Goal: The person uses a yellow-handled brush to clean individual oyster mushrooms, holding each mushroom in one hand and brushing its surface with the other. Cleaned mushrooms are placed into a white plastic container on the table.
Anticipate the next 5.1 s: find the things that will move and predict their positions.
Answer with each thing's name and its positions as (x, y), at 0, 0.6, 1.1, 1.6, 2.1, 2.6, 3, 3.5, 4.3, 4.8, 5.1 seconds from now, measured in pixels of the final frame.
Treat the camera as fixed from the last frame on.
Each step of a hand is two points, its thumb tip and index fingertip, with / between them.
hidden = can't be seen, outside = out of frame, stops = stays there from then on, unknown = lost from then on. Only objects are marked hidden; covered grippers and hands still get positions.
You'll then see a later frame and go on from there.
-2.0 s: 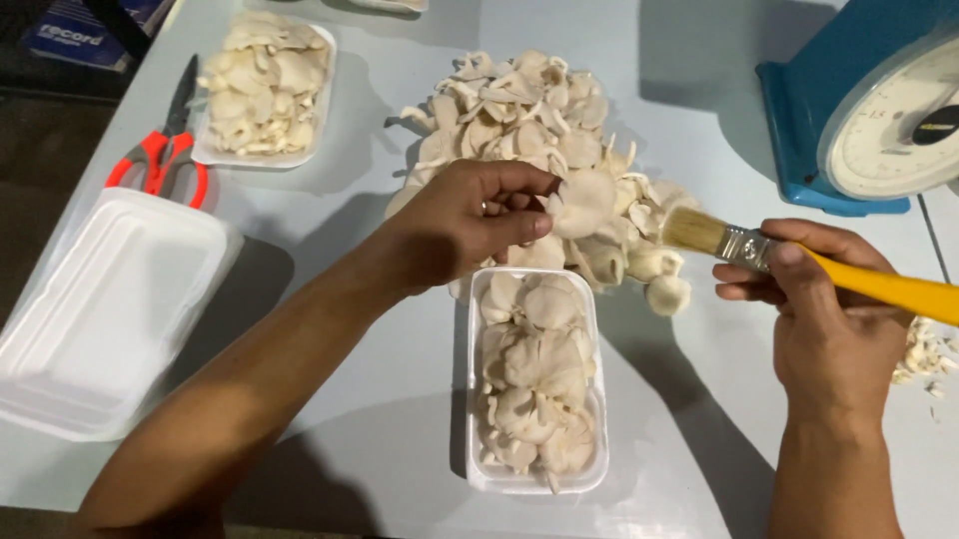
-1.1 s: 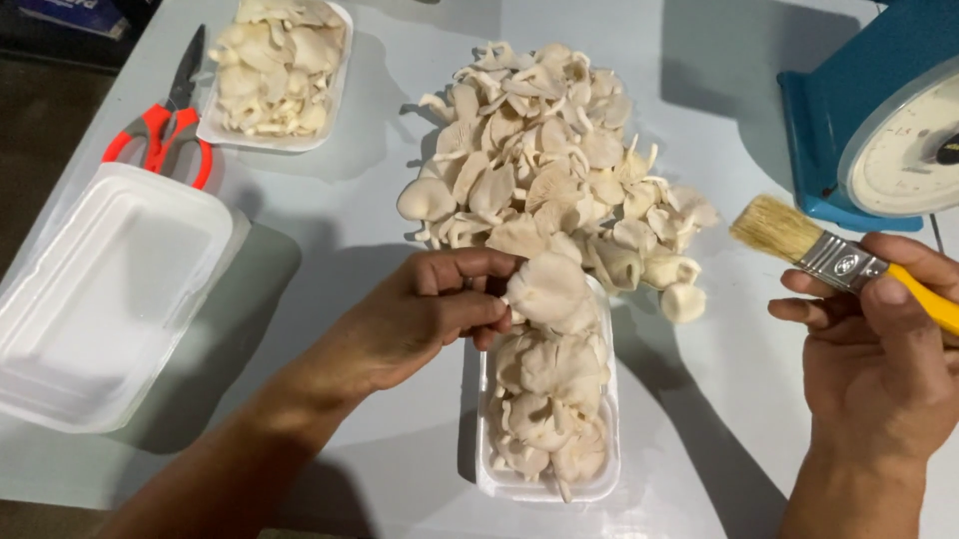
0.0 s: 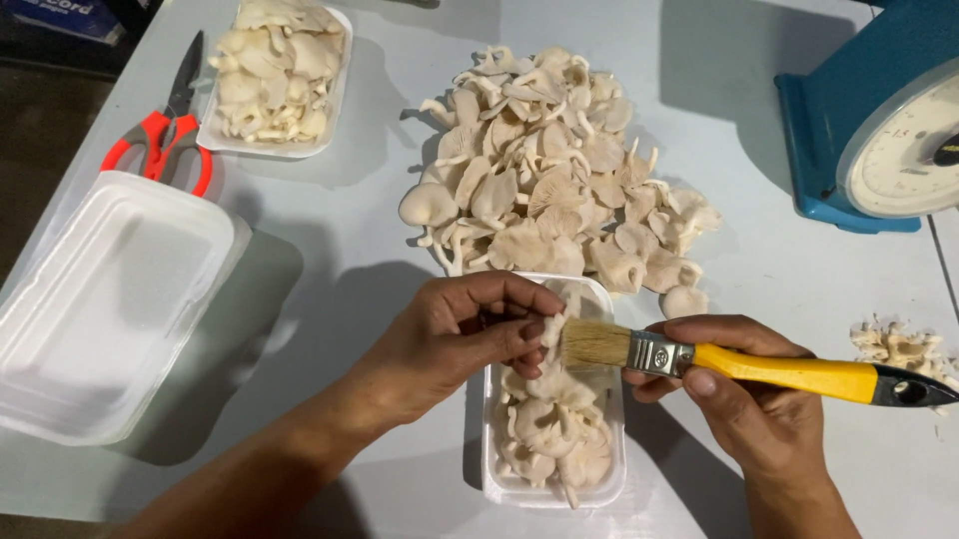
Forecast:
yellow-handled brush: (757, 370) (763, 374) (779, 355) (738, 384) (813, 373) (755, 393) (801, 393) (792, 401) (785, 354) (808, 352) (746, 395)
single oyster mushroom: (554, 338) (559, 357) (560, 321) (570, 329) (564, 335) (564, 353) (563, 350) (556, 346) (555, 320) (558, 322) (552, 318)
left hand: (539, 335)/(558, 310) (551, 339)/(556, 326) (539, 334)/(538, 316) (535, 341)/(556, 319) (536, 344)/(543, 325) (539, 357)/(561, 331) (534, 355)/(547, 331) (529, 348)/(541, 328) (529, 332)/(528, 310) stops
right hand: (691, 372)/(669, 324) (696, 378)/(674, 327) (710, 355)/(694, 313) (677, 388)/(650, 344) (760, 370)/(742, 328) (699, 394)/(682, 350) (751, 392)/(731, 351) (731, 406)/(720, 357) (722, 333)/(710, 302) (745, 320)/(736, 289) (672, 382)/(661, 338)

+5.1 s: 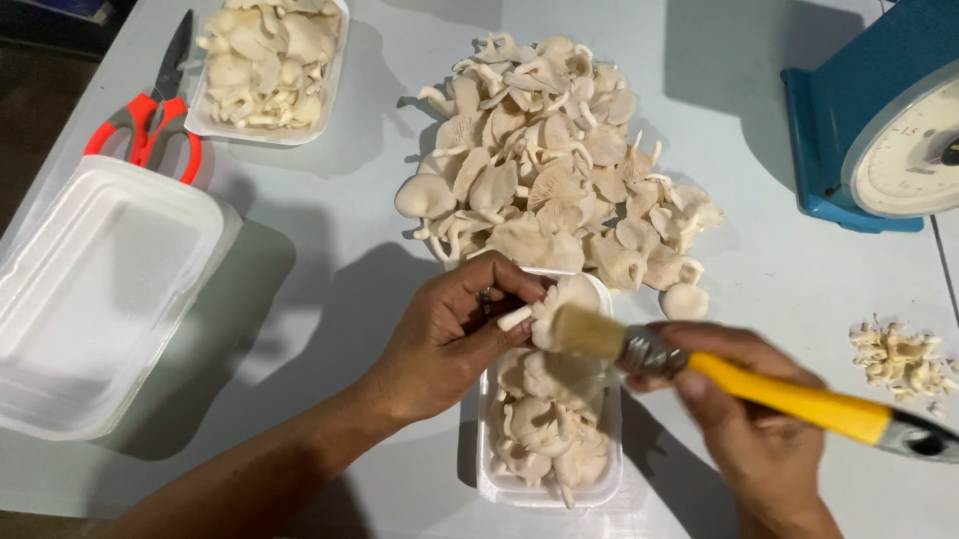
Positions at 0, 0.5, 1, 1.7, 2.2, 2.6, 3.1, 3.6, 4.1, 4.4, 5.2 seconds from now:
yellow-handled brush: (754, 389) (776, 395) (777, 387) (791, 399) (799, 409) (802, 393) (798, 397) (785, 401) (771, 408) (809, 373) (788, 388)
single oyster mushroom: (557, 310) (557, 307) (562, 310) (563, 310) (563, 311) (565, 311) (565, 310) (563, 313) (557, 334) (570, 322) (565, 328)
left hand: (534, 328)/(539, 303) (532, 322)/(535, 296) (531, 328)/(536, 306) (536, 327)/(534, 310) (534, 329)/(534, 312) (536, 326)/(535, 312) (535, 328)/(535, 311) (535, 327)/(533, 313) (537, 330)/(542, 320) (541, 336)/(543, 325) (544, 333)/(545, 329)
right hand: (678, 376)/(667, 331) (698, 373)/(675, 358) (710, 372)/(688, 338) (722, 373)/(703, 346) (725, 376)/(695, 363) (728, 354)/(726, 323) (730, 368)/(711, 340) (708, 380)/(691, 349) (690, 390)/(674, 360) (737, 335)/(734, 306) (719, 370)/(698, 338)

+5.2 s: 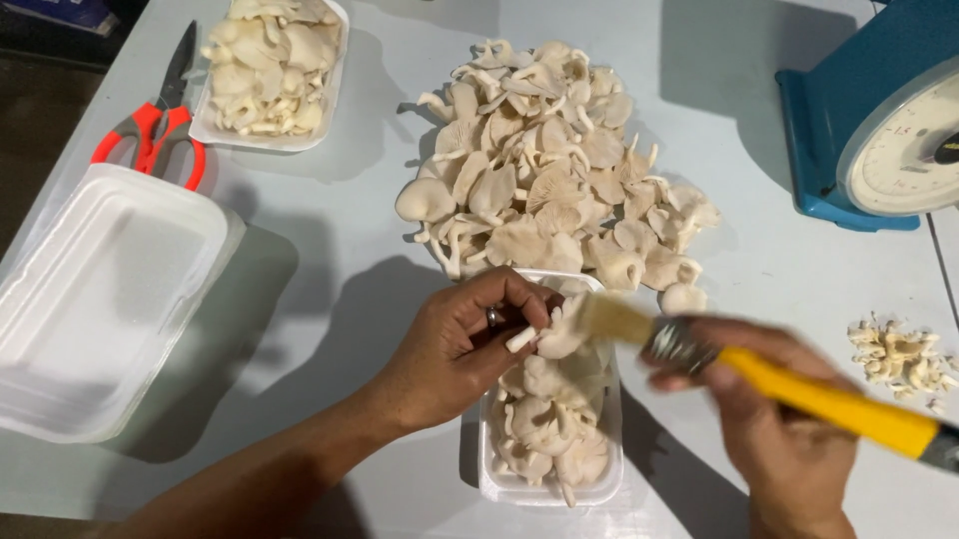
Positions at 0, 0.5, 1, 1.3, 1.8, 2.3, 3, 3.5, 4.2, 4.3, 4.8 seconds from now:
yellow-handled brush: (781, 386) (803, 370) (819, 354) (768, 410) (774, 386) (798, 374) (759, 428) (743, 426) (762, 421) (744, 415) (728, 444)
right hand: (712, 370)/(692, 338) (731, 347)/(722, 311) (754, 317)/(745, 287) (691, 395)/(669, 363) (707, 372)/(686, 339) (726, 348)/(712, 314) (682, 403)/(663, 369) (663, 411)/(643, 375) (681, 402)/(664, 364) (664, 406)/(655, 361) (643, 438)/(612, 399)

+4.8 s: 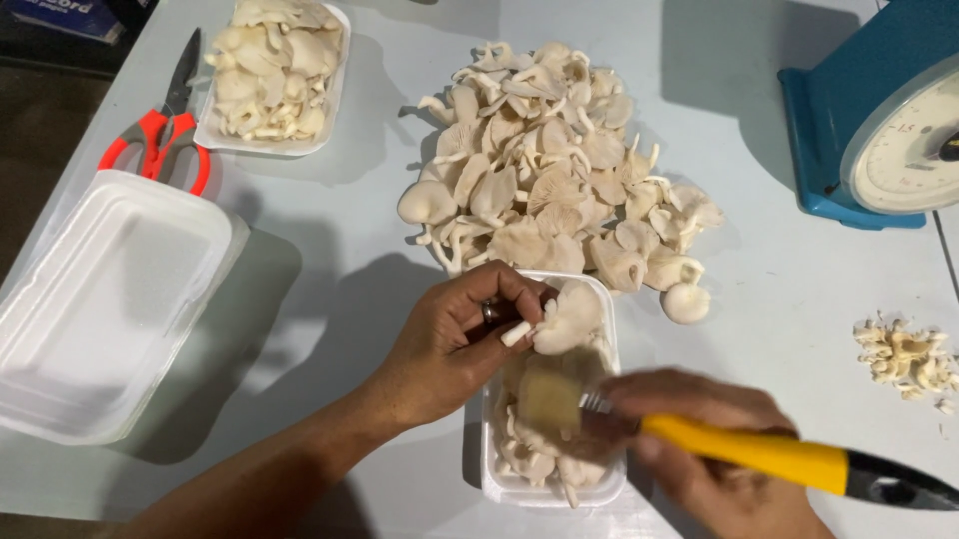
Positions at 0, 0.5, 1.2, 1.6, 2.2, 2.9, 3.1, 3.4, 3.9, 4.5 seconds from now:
yellow-handled brush: (725, 445) (737, 451) (735, 427) (768, 434) (771, 437) (766, 412) (812, 398) (815, 369) (823, 357) (811, 387)
right hand: (640, 438)/(609, 400) (647, 431)/(625, 411) (651, 418)/(628, 385) (676, 403)/(659, 381) (684, 409)/(661, 391) (684, 393)/(675, 353) (730, 367)/(719, 338) (742, 348)/(727, 319) (754, 330)/(730, 304) (741, 377)/(718, 344)

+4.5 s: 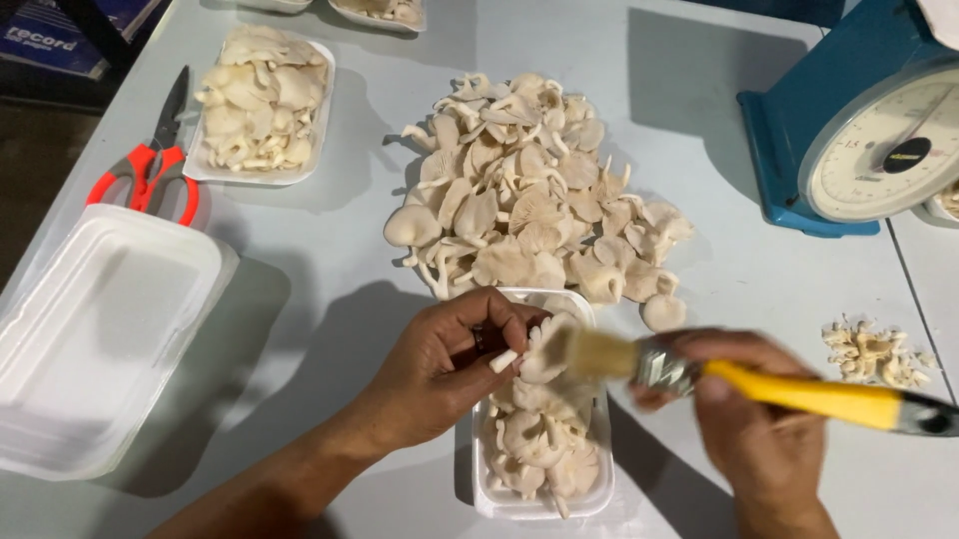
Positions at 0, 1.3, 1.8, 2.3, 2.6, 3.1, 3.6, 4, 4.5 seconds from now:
yellow-handled brush: (767, 389) (790, 402) (748, 395) (755, 386) (749, 408) (747, 417) (766, 404) (758, 413) (781, 408)
right hand: (705, 383)/(682, 353) (721, 387)/(705, 356) (672, 385)/(657, 351) (684, 370)/(666, 338) (678, 393)/(663, 359) (667, 391)/(651, 365) (696, 381)/(681, 361) (677, 387)/(662, 367) (702, 364)/(687, 349)

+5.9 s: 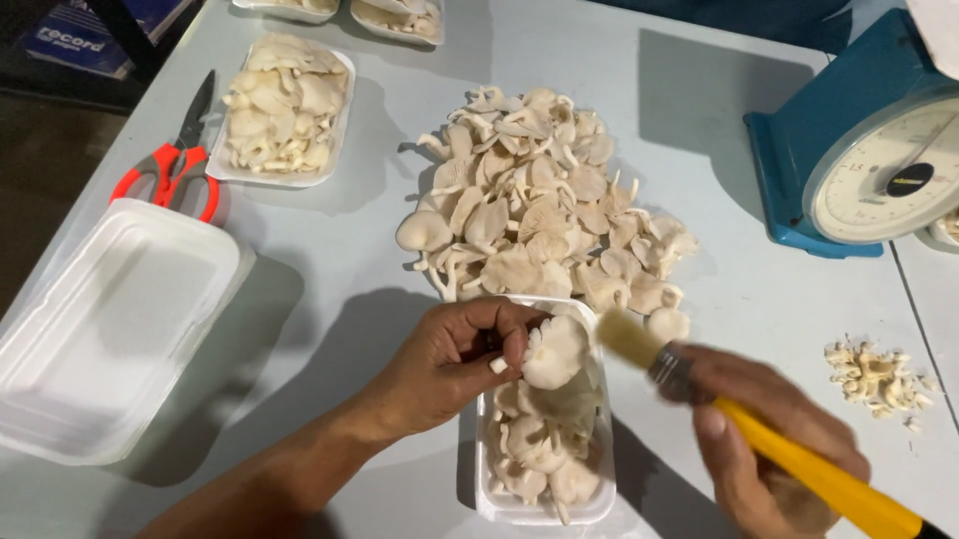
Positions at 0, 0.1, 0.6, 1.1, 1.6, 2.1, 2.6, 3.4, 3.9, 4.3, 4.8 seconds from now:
yellow-handled brush: (773, 445) (744, 458) (756, 436) (777, 417) (794, 421) (795, 426) (804, 411) (786, 364) (751, 409) (729, 421) (757, 427)
right hand: (701, 401)/(692, 373) (664, 432)/(648, 395) (676, 411)/(658, 377) (700, 398)/(686, 366) (714, 376)/(703, 361) (717, 370)/(708, 355) (730, 362)/(717, 343) (708, 345)/(692, 308) (662, 375)/(654, 358) (640, 382)/(632, 365) (669, 378)/(660, 366)

